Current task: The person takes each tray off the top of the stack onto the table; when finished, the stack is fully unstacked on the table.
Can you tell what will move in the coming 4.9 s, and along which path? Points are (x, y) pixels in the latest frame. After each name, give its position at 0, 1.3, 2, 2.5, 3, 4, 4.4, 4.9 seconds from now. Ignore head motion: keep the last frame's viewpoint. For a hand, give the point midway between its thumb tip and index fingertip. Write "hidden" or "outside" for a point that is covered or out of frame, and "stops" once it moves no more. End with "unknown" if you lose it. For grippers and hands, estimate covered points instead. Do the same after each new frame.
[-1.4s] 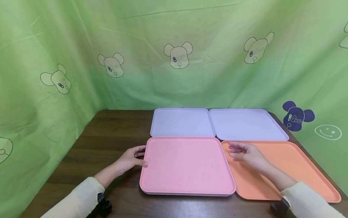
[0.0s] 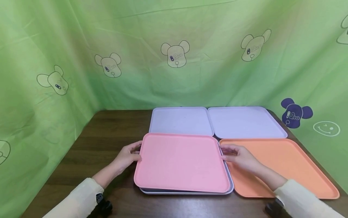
pink tray: (182, 161) (175, 156) (168, 154) (158, 140) (140, 129) (114, 128) (112, 131) (112, 132)
left hand: (152, 149) (144, 149) (139, 145) (128, 139) (112, 134) (90, 132) stops

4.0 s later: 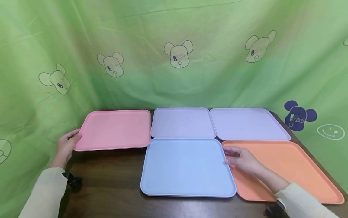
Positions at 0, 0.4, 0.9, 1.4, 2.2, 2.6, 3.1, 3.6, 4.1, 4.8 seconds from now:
pink tray: (116, 128) (114, 131) (114, 132) (117, 131) (118, 133) (117, 133) (119, 130) (121, 127) (123, 124) (123, 123)
left hand: (91, 131) (90, 133) (92, 134) (94, 137) (95, 143) (95, 146) (96, 144) (99, 141) (100, 137) (100, 135)

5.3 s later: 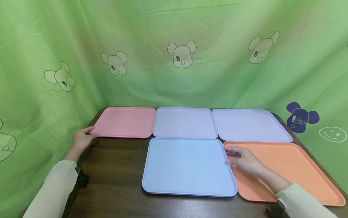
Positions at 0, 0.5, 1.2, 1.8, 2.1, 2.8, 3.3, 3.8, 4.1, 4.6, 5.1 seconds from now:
light blue tray: (189, 165) (189, 165) (189, 165) (189, 165) (188, 165) (185, 162) (178, 160) (167, 159) (161, 157) (142, 155) (121, 154)
left hand: (106, 130) (135, 136) (157, 150) (159, 155) (159, 155) (156, 149) (149, 146) (141, 144) (134, 142) (117, 141) (96, 143)

